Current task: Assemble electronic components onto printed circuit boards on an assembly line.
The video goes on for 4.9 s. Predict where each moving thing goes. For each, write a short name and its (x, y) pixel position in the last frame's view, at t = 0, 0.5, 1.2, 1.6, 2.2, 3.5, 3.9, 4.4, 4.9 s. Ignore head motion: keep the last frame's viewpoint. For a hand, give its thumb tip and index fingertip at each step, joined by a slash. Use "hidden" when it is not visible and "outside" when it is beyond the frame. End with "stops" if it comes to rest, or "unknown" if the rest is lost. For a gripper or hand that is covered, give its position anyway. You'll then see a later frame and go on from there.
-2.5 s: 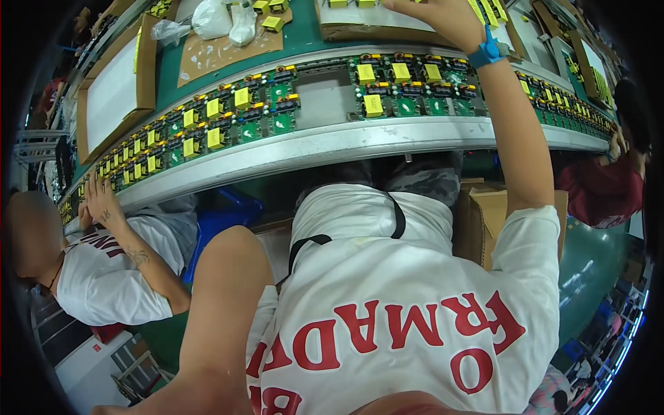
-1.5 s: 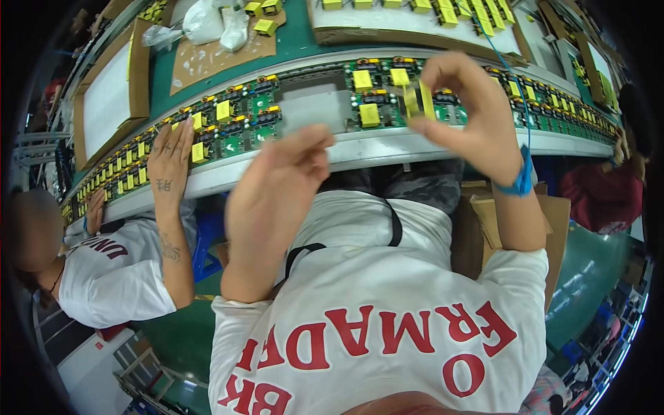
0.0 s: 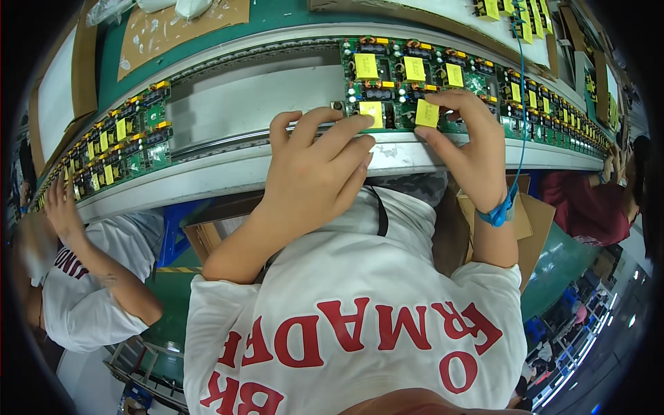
yellow transformer: (426, 113) (423, 108) (421, 114) (431, 134) hidden hidden hidden hidden hidden
left hand: (356, 158)/(366, 144) (359, 161)/(368, 146) (362, 161)/(370, 145) (369, 158)/(375, 140) (404, 136)/(426, 112) (401, 127)/(424, 109) (388, 133)/(416, 114) (371, 134)/(408, 105) (349, 111)/(383, 111)
right hand: (427, 128)/(431, 97) (425, 126)/(433, 98) (421, 142)/(431, 113) (418, 138)/(422, 121) (432, 152)/(443, 134) (442, 152)/(452, 150) (432, 148)/(443, 144) (419, 152)/(428, 143) (373, 121)/(395, 98)

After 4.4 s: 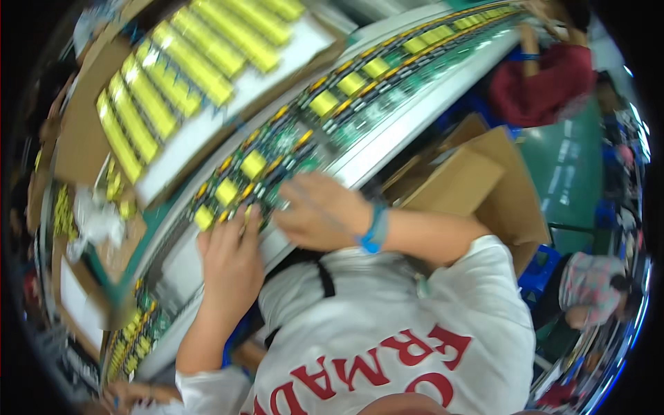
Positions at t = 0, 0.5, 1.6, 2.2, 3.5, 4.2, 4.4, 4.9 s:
yellow transformer: hidden hidden hidden (259, 57) (252, 257) (298, 177) (287, 170) (284, 185)
left hand: (245, 249)/(249, 213) (226, 244)/(243, 227) (226, 242)/(242, 231) (237, 242)/(255, 219) (241, 265)/(241, 273) (234, 257)/(231, 246) (242, 258)/(238, 239) (247, 253)/(244, 226)
right hand: (284, 231)/(284, 221) (244, 236)/(240, 215) (241, 232)/(241, 214) (259, 80)/(240, 62) (253, 280)/(230, 250) (295, 209)/(285, 181) (292, 187)/(282, 161) (295, 200)/(272, 172)

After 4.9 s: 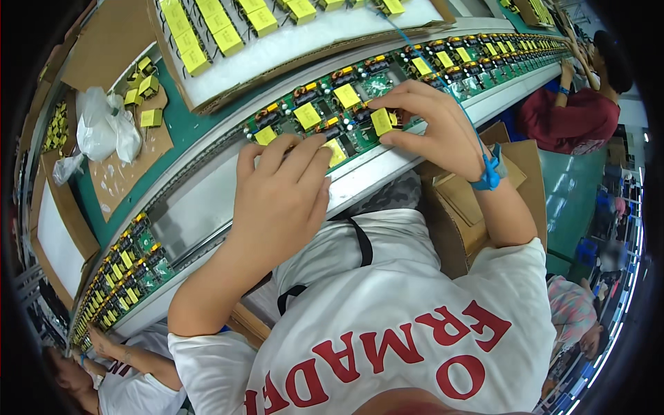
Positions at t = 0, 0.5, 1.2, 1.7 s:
yellow transformer: (382, 121) (377, 129) (373, 133) (373, 135)
right hand: (388, 139)/(374, 105) (384, 146)/(368, 112) (381, 150)/(364, 117) (382, 151)/(367, 118)

